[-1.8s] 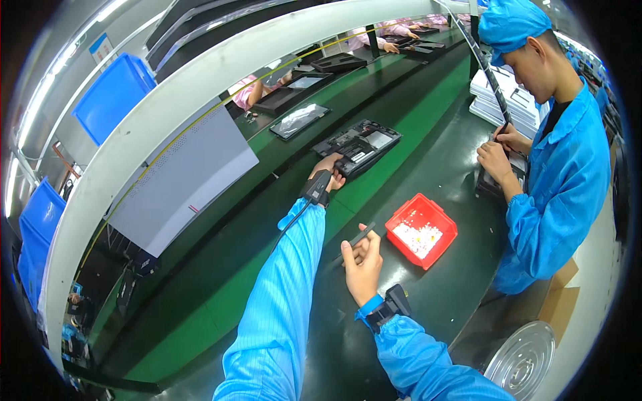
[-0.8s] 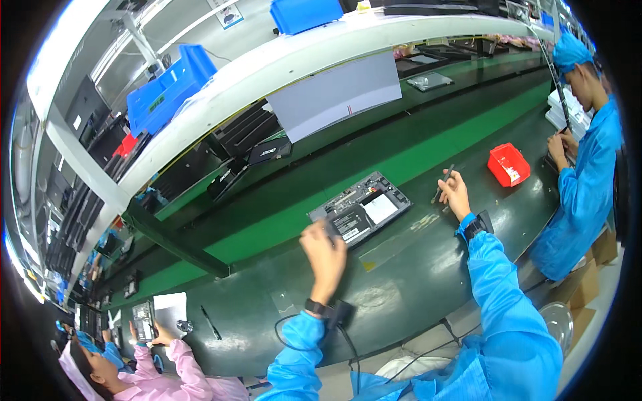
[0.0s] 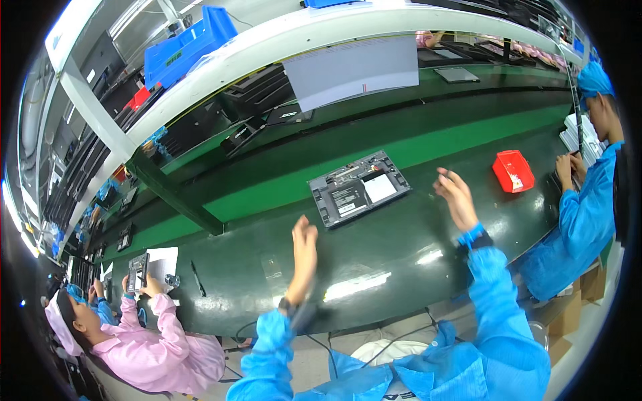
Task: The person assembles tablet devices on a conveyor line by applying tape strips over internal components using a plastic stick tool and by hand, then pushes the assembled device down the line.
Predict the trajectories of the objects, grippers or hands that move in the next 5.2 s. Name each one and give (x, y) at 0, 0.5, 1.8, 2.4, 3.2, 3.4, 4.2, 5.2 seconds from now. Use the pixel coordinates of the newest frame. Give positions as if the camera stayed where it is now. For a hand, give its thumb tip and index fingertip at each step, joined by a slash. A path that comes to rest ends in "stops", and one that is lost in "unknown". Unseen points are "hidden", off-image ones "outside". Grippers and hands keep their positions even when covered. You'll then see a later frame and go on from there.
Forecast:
open gray tablet chassis: (359, 188) (365, 216) (369, 224) stops
black tweezer-like stick tool: (440, 182) (414, 205) (392, 180) (389, 180) (421, 204) (423, 215) (385, 216) (384, 211)
left hand: (325, 231)/(314, 217) (328, 235)/(307, 216) (391, 228)/(397, 210) (392, 229)/(396, 211) (372, 235)/(374, 220) stops
right hand: (445, 178)/(441, 172) (414, 201)/(411, 198) (390, 182)/(390, 176) (388, 186)/(390, 179) (416, 210)/(423, 201) (418, 220)/(427, 209) (386, 218)/(378, 210) (390, 214)/(388, 204)

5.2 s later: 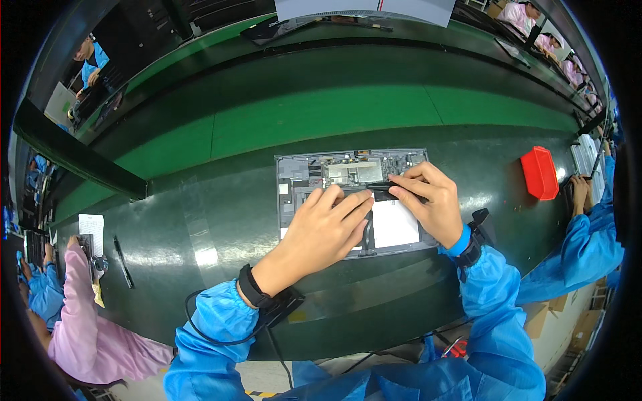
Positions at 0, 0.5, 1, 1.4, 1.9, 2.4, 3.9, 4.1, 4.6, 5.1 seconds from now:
black tweezer-like stick tool: (385, 185) (384, 188) (383, 187) (384, 188) (385, 185) (407, 183) (399, 174) (388, 183) stops
right hand: (395, 192)/(394, 177) (393, 192)/(393, 179) (393, 192)/(393, 179) (393, 193)/(394, 180) (393, 191)/(394, 178) (399, 182)/(406, 181) (396, 179)/(396, 169) (397, 190)/(393, 174) (395, 195)/(393, 181) (395, 195)/(392, 180)

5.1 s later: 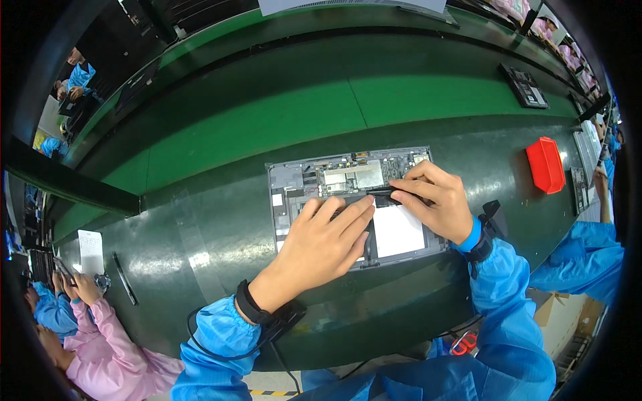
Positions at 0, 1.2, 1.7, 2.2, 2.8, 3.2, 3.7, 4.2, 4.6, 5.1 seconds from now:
black tweezer-like stick tool: (388, 188) (387, 189) (388, 190) (405, 186) (387, 187) stops
right hand: (397, 197)/(394, 182) (395, 195)/(395, 182) (396, 196)/(395, 183) (400, 189)/(407, 186) (393, 186)/(401, 188) (394, 187)/(404, 190) (392, 187)/(400, 188) stops

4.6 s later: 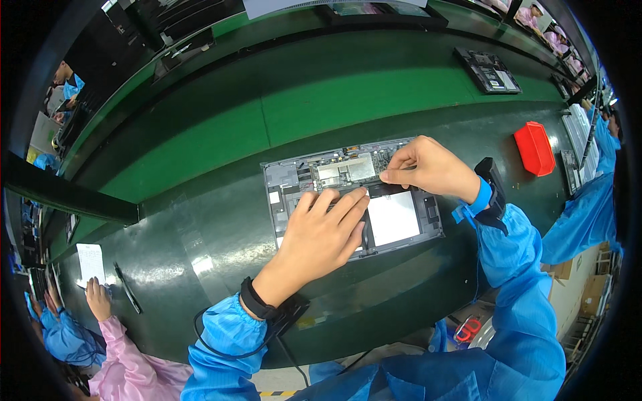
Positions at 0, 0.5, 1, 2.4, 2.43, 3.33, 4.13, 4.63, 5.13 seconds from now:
black tweezer-like stick tool: (378, 179) (377, 178) (378, 176) (382, 164) (389, 168) (408, 228) (354, 297) (349, 306) (382, 302)
small yellow tape strip: hidden hidden hidden hidden hidden hidden (317, 309) (317, 309) (339, 305)
left hand: (356, 226)/(365, 200) (356, 226)/(364, 199) (357, 227)/(365, 198) (341, 222)/(364, 198) (341, 222)/(364, 198) (371, 240)/(365, 228) (322, 280)/(356, 230) (322, 288)/(360, 232) (323, 286)/(356, 226)
right hand: (383, 179)/(391, 178) (382, 178)/(389, 176) (383, 176)/(391, 175) (378, 171)/(379, 155) (382, 173)/(381, 159) (393, 235)/(391, 211) (340, 302)/(347, 295) (331, 308)/(336, 299) (367, 307)/(374, 296)

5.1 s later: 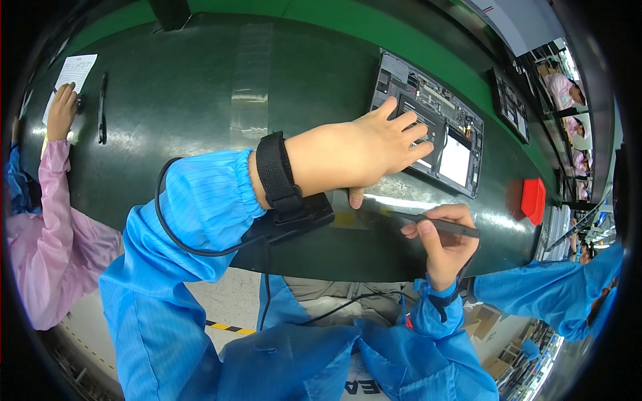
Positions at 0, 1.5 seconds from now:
black tweezer-like stick tool: (433, 223) (480, 150)
left hand: (353, 193)/(424, 147) (415, 196)/(438, 162)
right hand: (415, 223)/(426, 214) (474, 148)/(472, 148)

